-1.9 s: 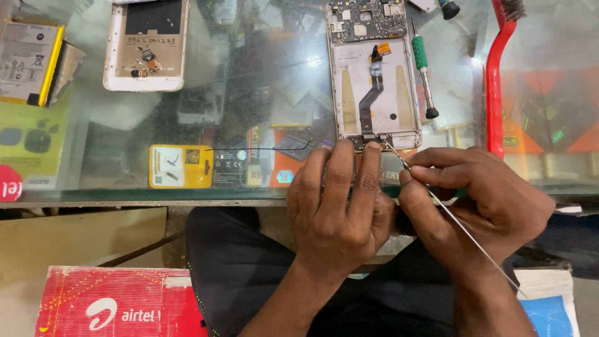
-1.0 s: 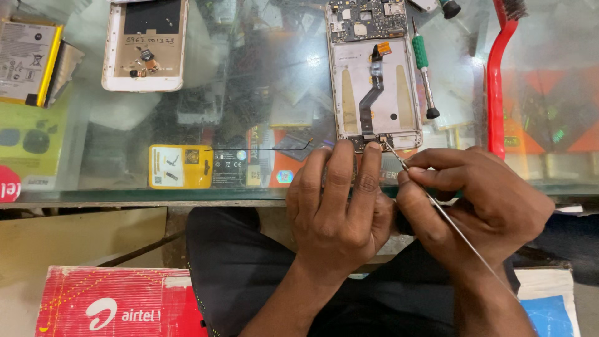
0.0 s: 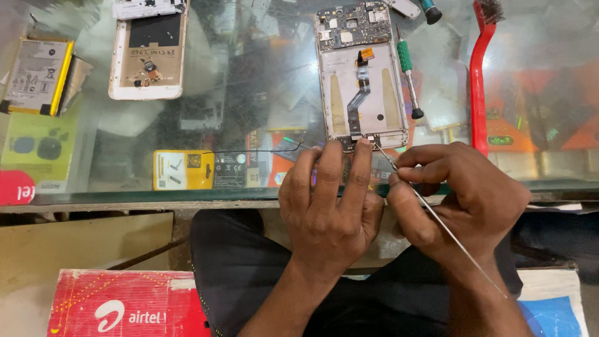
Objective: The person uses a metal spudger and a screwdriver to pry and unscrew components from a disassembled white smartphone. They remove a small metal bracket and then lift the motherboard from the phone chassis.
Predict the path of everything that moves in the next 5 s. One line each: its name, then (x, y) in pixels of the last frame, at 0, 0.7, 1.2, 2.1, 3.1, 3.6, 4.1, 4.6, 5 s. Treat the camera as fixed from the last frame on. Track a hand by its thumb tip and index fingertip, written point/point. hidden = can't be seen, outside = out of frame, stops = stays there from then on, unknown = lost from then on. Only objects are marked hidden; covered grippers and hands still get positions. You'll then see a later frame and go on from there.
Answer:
metal tweezers: (442, 223) (417, 211) (435, 215) outside (409, 320) (399, 309) (407, 320) (386, 291) (417, 295)
left hand: (365, 182)/(363, 142) (366, 175)/(361, 137) (374, 181)/(374, 149) (354, 272)/(356, 240) (325, 247)/(307, 199) (312, 245)/(299, 210) (291, 250)/(286, 212) (288, 236)/(284, 189) (293, 225)/(289, 181)
right hand: (404, 172)/(414, 171) (385, 173)/(396, 168) (403, 175)/(415, 172) (421, 274)/(437, 273) (366, 250)/(381, 248) (354, 242)/(371, 240) (348, 243)/(364, 241) (337, 230)/(351, 225) (355, 223)/(370, 220)

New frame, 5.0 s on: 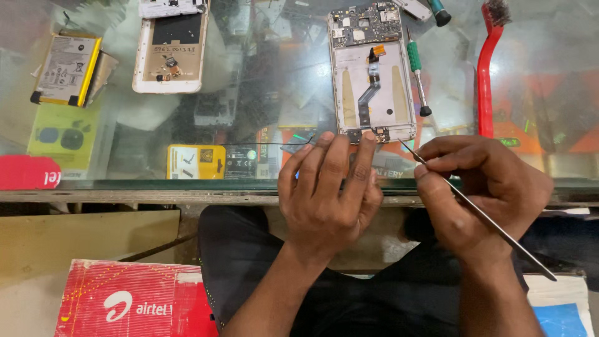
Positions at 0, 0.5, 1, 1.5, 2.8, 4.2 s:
metal tweezers: (477, 211) (553, 256) hidden hidden (465, 124) (583, 142)
small white plastic cover strip: (414, 7) (414, 7) (414, 7) (414, 7) (391, 99) (405, 118)
left hand: (368, 168)/(368, 132) (371, 177)/(368, 141) (382, 188)/(372, 165) (381, 179)/(372, 154) (376, 173)/(367, 148) (375, 133)/(392, 112)
right hand: (424, 161)/(437, 159) (517, 196)/(539, 194) (463, 155)/(478, 142) (476, 157)/(492, 132) (421, 120)/(419, 92) (533, 109)/(523, 104)

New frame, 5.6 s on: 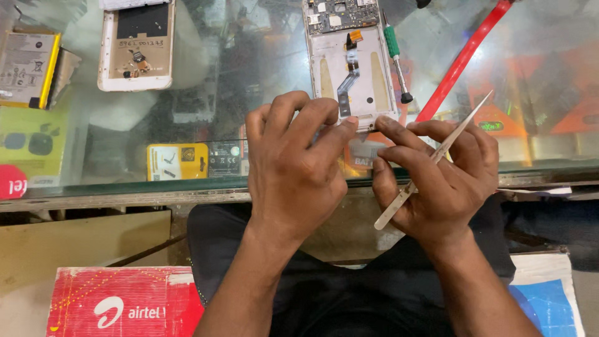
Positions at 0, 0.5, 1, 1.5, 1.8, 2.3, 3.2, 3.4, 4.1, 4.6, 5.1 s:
metal tweezers: (434, 160) (439, 154) (467, 165) (469, 168) (430, 144) (433, 148) (520, 55) (521, 61) (469, 51) stops
small white plastic cover strip: (363, 124) (355, 124) (364, 118) (365, 116) (362, 116) (365, 111) (366, 105) stops
red cleaning brush: (461, 61) (461, 61) (461, 61) (461, 61) (461, 61) (461, 61) (461, 61) (461, 61) (468, 34) (448, 55) (448, 55)
large green screwdriver with white collar: (421, 2) (421, 2) (421, 2) (421, 2) (421, 2) (421, 2) (421, 2) (421, 2) (421, 2) (421, 2) outside
left hand: (334, 142)/(351, 119) (330, 163)/(326, 127) (353, 156)/(344, 116) (354, 152)/(345, 113) (354, 153)/(343, 115) (375, 160)/(367, 113) (378, 155)/(367, 123) (379, 154)/(367, 123) (378, 163)/(364, 122) (383, 163)/(368, 120) (381, 162)/(365, 111)
right hand: (380, 154)/(389, 148) (385, 152)/(392, 149) (389, 149)/(395, 137) (400, 164)/(408, 135) (379, 143)/(386, 131) (387, 150)/(395, 138) (521, 97)/(512, 29) (520, 92)/(508, 27) (486, 73)/(483, 40) outside outside

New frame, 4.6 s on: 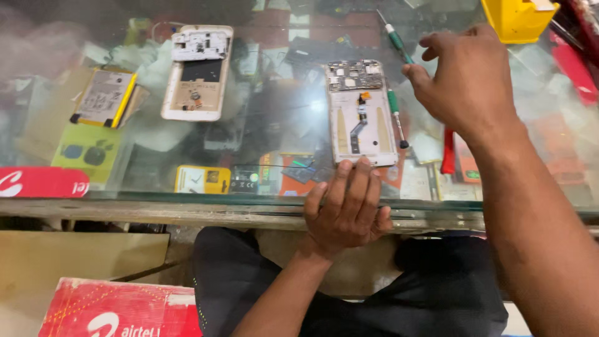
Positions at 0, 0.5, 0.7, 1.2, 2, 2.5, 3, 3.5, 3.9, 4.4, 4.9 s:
large green screwdriver with white collar: (397, 41) (316, 49) (278, 53) (225, 75) (206, 83) (227, 77) (439, 149) (451, 169) (463, 166) (447, 169) (444, 170)
left hand: (386, 206)/(375, 169) (385, 204)/(372, 162) (389, 204)/(381, 171) (389, 216)/(382, 186) (382, 214)/(385, 182) (377, 207)/(382, 180) (367, 192)/(357, 163) (368, 172)/(366, 150) (376, 172)/(370, 155) (374, 172)/(372, 155) (376, 175)/(386, 151)
right hand: (414, 70)/(425, 49) (403, 38)/(403, 36) (303, 69)/(295, 62) (241, 83)/(231, 68) (220, 93)/(210, 76) (242, 81)/(240, 70) (459, 160)/(462, 150) (482, 169)/(485, 175) (493, 164)/(496, 173) (474, 164)/(478, 170) (471, 166)/(474, 167)

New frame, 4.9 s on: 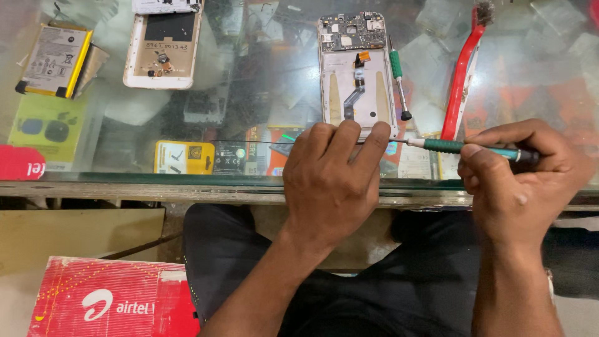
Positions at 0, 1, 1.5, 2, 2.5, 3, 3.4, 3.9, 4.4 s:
large green screwdriver with white collar: (445, 146) (464, 153) (464, 153) (500, 154) (556, 121) (475, 104) (482, 104) (461, 108) (474, 118)
left hand: (369, 153)/(381, 126) (375, 155)/(389, 131) (378, 155)/(397, 128) (381, 155)/(395, 132) (380, 153)/(401, 131) (380, 151)/(391, 131) (364, 144)/(381, 118) (362, 147)/(376, 124) (367, 148)/(382, 129)
right hand: (476, 142)/(479, 143) (497, 155)/(499, 157) (498, 151)/(498, 153) (533, 164)/(540, 170) (575, 143)/outside (500, 119)/(571, 77) (514, 107)/(583, 72) (489, 105)/(556, 89) (510, 112)/(570, 90)

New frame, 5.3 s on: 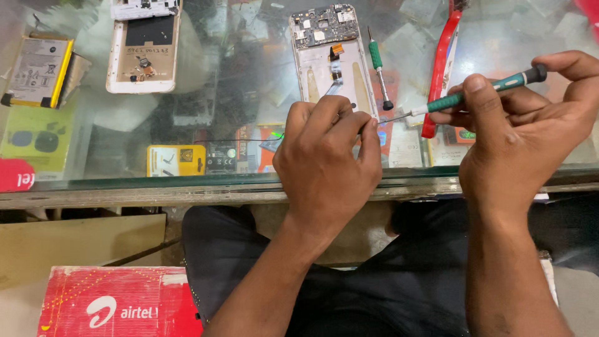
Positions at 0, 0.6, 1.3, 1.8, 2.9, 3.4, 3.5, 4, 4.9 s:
large green screwdriver with white collar: (449, 100) (462, 99) (474, 78) (443, 65) (421, 79) (418, 82) (420, 82) (416, 86) (419, 81)
left hand: (370, 124)/(366, 122) (372, 125)/(369, 125) (359, 141)/(365, 122) (369, 158)/(360, 121) stops
right hand: (479, 95)/(536, 72) (495, 102)/(554, 74) (476, 97)/(580, 46) (435, 75)/outside (406, 96)/(481, 36) (399, 111)/(488, 33) (391, 114)/(485, 34) (387, 117)/(482, 35) (389, 121)/(480, 32)

